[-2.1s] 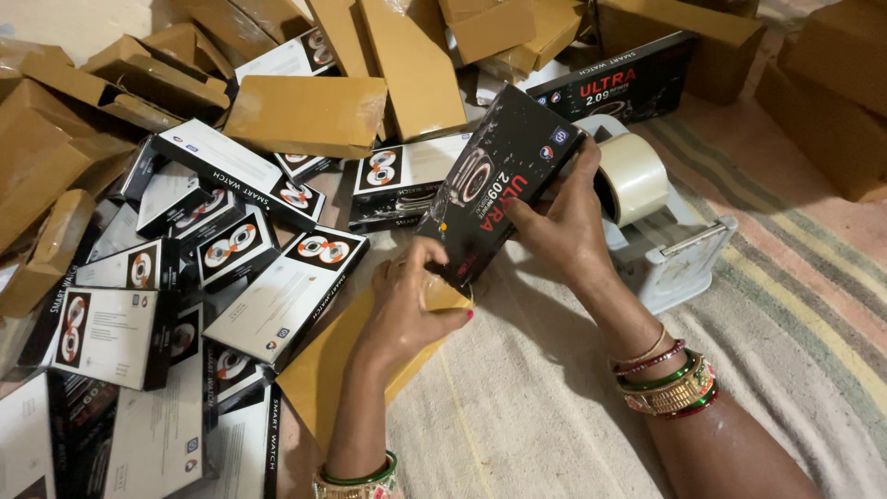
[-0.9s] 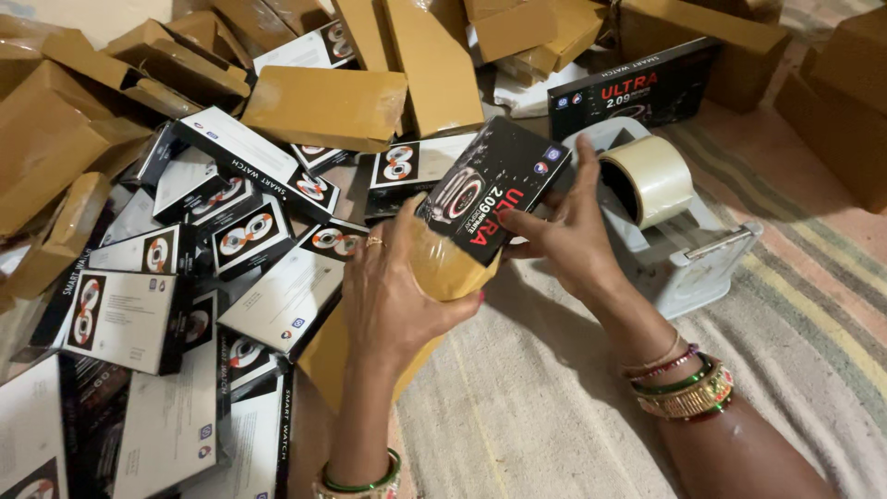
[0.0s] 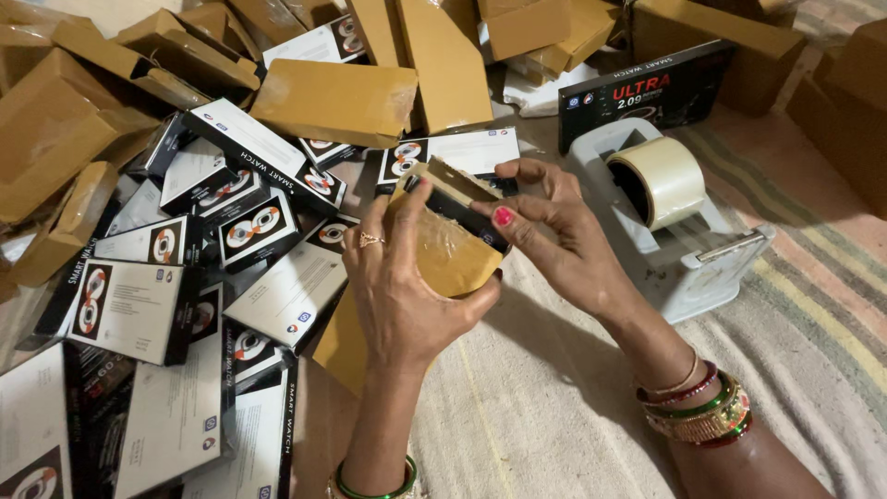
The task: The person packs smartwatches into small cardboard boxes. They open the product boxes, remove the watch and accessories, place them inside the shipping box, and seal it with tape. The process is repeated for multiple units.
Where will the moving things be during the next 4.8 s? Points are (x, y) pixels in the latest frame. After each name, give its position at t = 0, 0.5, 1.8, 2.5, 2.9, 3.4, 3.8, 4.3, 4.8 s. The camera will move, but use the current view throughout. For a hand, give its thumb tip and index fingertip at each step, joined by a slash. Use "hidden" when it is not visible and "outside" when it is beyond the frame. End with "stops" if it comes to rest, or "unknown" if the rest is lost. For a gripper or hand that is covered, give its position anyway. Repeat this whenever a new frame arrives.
black smartwatch box: (464, 211) (492, 223) (479, 221) (451, 246) (447, 236) hidden hidden hidden hidden
left hand: (486, 280)/(415, 183) (513, 289)/(447, 187) (507, 290)/(438, 179) (501, 275)/(421, 213) (502, 278)/(404, 194) (474, 277)/(428, 176) (495, 286)/(425, 178) (471, 287)/(421, 193) (473, 287)/(418, 213)
right hand: (496, 229)/(481, 211) (513, 224)/(510, 231) (499, 233)/(490, 233) (501, 251)/(508, 167) (505, 253)/(491, 231) (482, 242)/(488, 220) (518, 225)/(489, 221) (497, 267)/(475, 236) (481, 246)/(493, 241)

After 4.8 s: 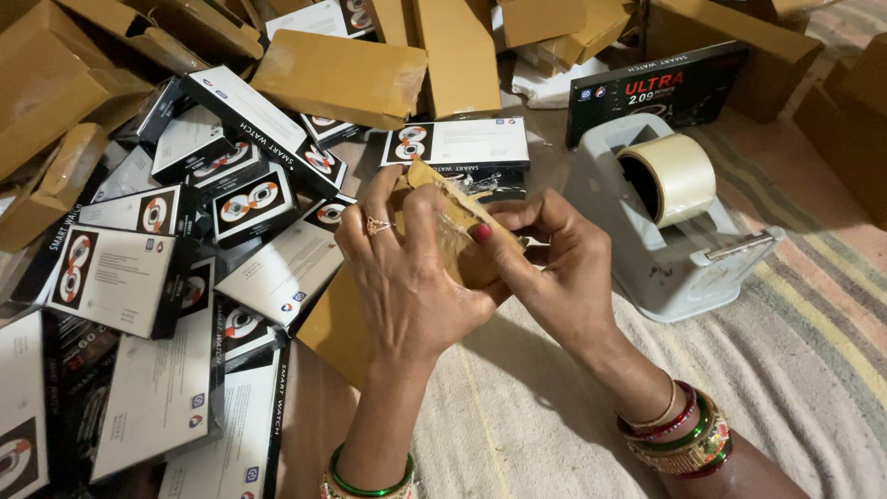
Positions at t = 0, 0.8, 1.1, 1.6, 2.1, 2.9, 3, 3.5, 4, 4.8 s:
brown cardboard shipping box: (405, 281) (404, 292) (406, 292) (402, 293) (414, 287) (386, 315) (382, 312) (385, 321) (390, 322) (432, 292)
strip of clear tape: hidden hidden hidden (735, 236) (746, 277) (473, 246) (470, 243) (454, 243) (446, 233) hidden
left hand: (478, 275)/(428, 196) (518, 267)/(461, 215) (524, 268)/(466, 216) (518, 268)/(462, 213) (519, 309)/(464, 207) (477, 274)/(464, 227) (486, 278)/(467, 226) (487, 295)/(435, 217) (466, 295)/(437, 214) (459, 325)/(422, 239)
right hand: (490, 234)/(502, 229) (678, 251)/(703, 227) (715, 222)/(731, 229) (778, 245)/(768, 249) (767, 282)/(775, 273) (497, 261)/(506, 235) (490, 261)/(517, 220) (496, 269)/(530, 252) (471, 280)/(461, 251) (460, 300)/(471, 240)

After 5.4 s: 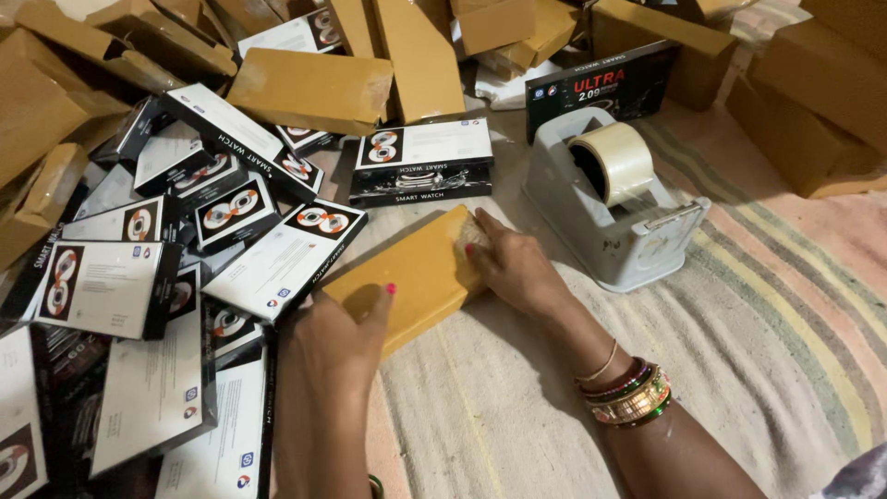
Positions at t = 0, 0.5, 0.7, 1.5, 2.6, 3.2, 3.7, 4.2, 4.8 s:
brown cardboard shipping box: (407, 281) (431, 231) (441, 245) (435, 238) outside hidden hidden hidden hidden
black smartwatch box lid: (421, 184) (421, 184) (421, 184) (421, 184) (421, 184) (421, 184) (421, 184) (395, 180) (424, 274)
left hand: (393, 297)/(355, 317) (309, 258)/(279, 249) (349, 260)/(321, 248) (480, 311)/(428, 246) (351, 263)/(378, 230) (391, 266)/(402, 243) (410, 266)/(411, 248) (415, 266)/(415, 252) (361, 253)/(385, 253)
right hand: (469, 245)/(484, 204) (534, 226)/(524, 173) (524, 211)/(521, 185) (447, 273)/(432, 230) outside unknown

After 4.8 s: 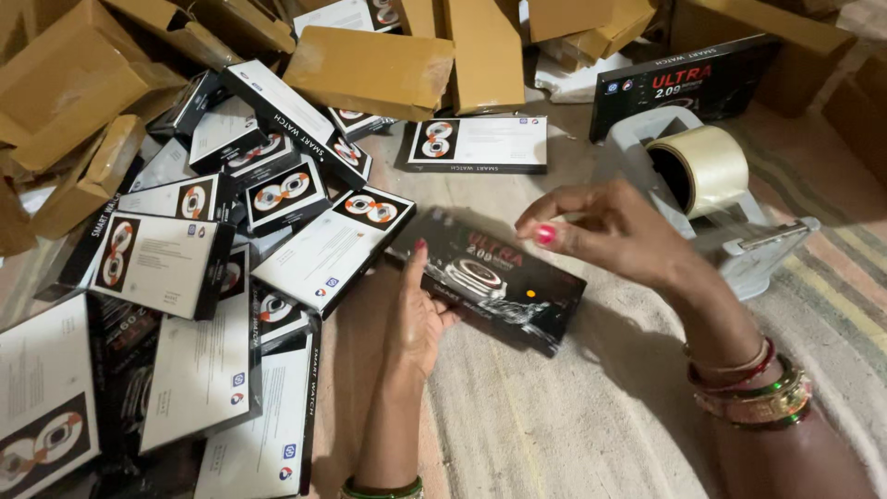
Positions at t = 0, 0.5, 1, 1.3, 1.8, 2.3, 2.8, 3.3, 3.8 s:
black smartwatch box lid: (485, 277) (487, 265) (500, 256) (498, 258) (505, 230) (550, 212) (559, 197) stops
white smartwatch box tray: hidden hidden (482, 281) (475, 281) (455, 290) (477, 270) (385, 273) (419, 281) (461, 285)
white charging cable: hidden hidden hidden hidden (430, 268) (513, 315) (500, 278) (515, 226) (483, 268)
left hand: (417, 249)/(437, 249) (438, 260)/(445, 245) (454, 256)/(478, 249) (441, 246)/(480, 249) (394, 255)/(444, 237) (491, 270)/(435, 235) (363, 285)/(389, 253) (360, 276)/(421, 224) (402, 276)/(433, 255)
right hand: (531, 247)/(524, 228) (479, 289)/(489, 222) (489, 267)/(496, 218) (487, 258)/(479, 218) (514, 226)/(499, 203) (527, 242)/(553, 181) (502, 263)/(512, 250) (511, 237)/(524, 219) (493, 240)/(486, 238)

